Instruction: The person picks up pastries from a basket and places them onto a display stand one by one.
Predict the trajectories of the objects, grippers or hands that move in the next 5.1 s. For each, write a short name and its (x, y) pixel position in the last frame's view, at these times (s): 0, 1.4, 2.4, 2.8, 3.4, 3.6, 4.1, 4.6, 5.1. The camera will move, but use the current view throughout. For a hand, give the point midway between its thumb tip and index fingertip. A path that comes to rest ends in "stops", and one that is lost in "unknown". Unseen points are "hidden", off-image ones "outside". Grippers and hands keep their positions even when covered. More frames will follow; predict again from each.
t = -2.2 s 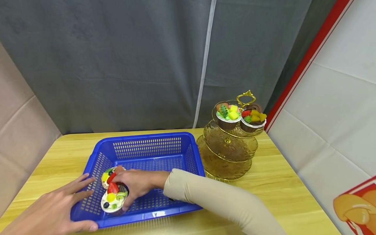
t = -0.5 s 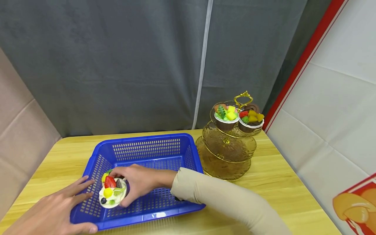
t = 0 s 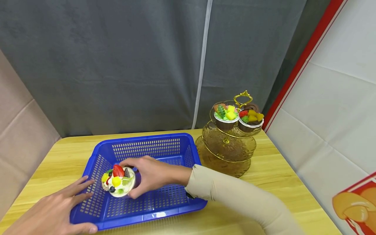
purple cupcake with white cream, strawberry and kiwi: (122, 181) (171, 156) (204, 147) (209, 146) (216, 144) (219, 144) (229, 145) (237, 146) (240, 146)
right hand: (121, 182) (175, 157) (206, 147) (212, 146) (218, 145) (221, 145) (232, 145) (240, 145) (242, 144)

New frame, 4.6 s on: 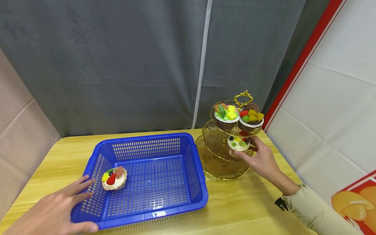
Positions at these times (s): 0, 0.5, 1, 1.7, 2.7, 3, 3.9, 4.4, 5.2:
right hand: (240, 145) (243, 144) (249, 140) (220, 156) (159, 154) (148, 152) (121, 169) (115, 175) (113, 182)

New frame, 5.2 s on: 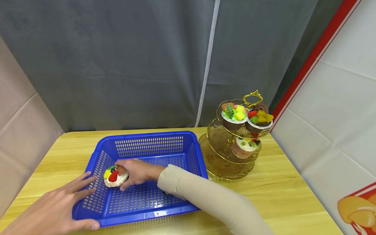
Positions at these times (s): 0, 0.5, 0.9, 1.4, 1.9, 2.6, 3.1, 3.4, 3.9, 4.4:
cream fruit tart with strawberry and brown biscuit: (116, 176) (116, 176) (121, 175) (123, 172) (138, 163) (171, 159) (194, 154) (209, 152) (223, 145) hidden
right hand: (115, 180) (115, 178) (120, 178) (124, 176) (137, 164) (170, 161) (194, 156) (209, 153) (223, 148) unknown

